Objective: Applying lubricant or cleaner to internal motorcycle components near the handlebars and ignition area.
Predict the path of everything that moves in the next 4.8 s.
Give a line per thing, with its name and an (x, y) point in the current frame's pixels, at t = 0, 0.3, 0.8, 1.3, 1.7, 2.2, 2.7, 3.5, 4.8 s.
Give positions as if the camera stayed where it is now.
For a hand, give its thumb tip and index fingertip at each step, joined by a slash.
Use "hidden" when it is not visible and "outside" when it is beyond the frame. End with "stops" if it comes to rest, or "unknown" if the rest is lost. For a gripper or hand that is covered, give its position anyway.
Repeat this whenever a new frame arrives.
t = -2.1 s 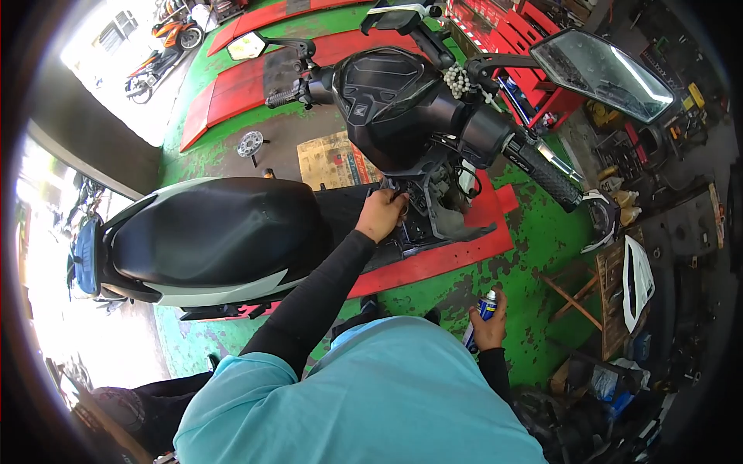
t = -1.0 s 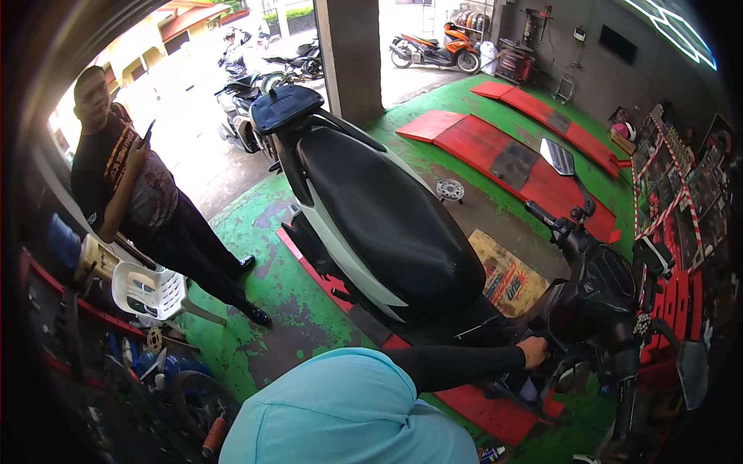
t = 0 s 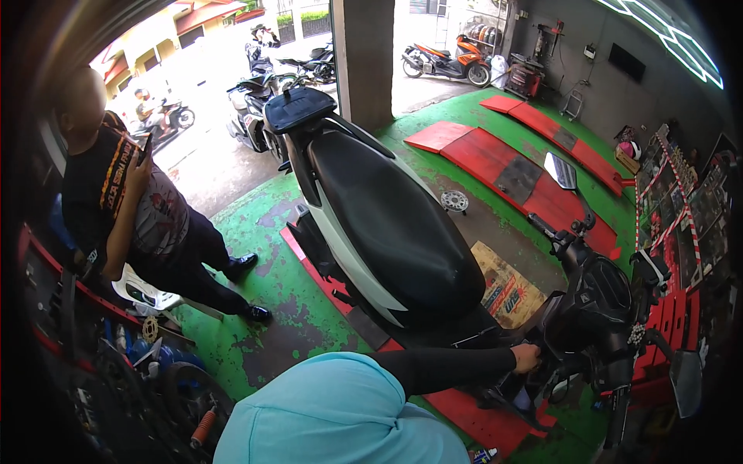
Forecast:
blue and yellow spray can: (481, 457) (478, 463) outside outside outside outside outside outside outside
right hand: (486, 429)/(510, 424) (481, 439)/(506, 437) outside outside outside outside outside outside outside

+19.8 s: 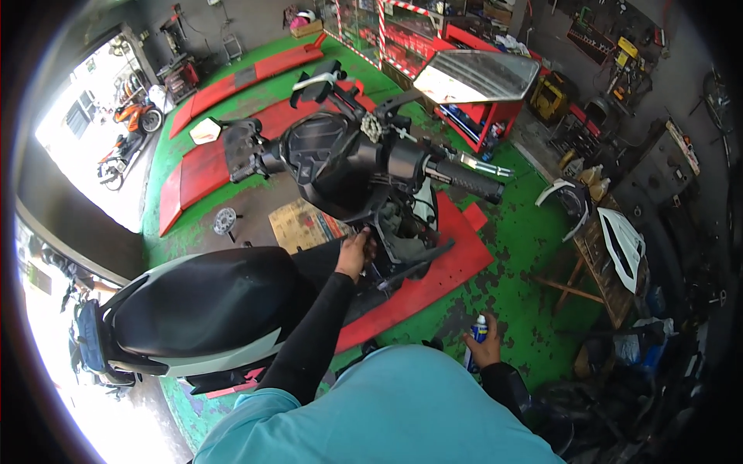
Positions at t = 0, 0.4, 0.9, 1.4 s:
blue and yellow spray can: (477, 334) (475, 329) (489, 364) (484, 346)
ignition key: (367, 234) (346, 260) (345, 309) hidden
left hand: (364, 230)/(372, 245) (339, 264)/(345, 276) (350, 311)/(347, 314) (341, 309)/(334, 303)
right hand: (467, 337)/(484, 316) (463, 331)/(479, 309) (474, 372)/(490, 347) (473, 352)/(489, 331)

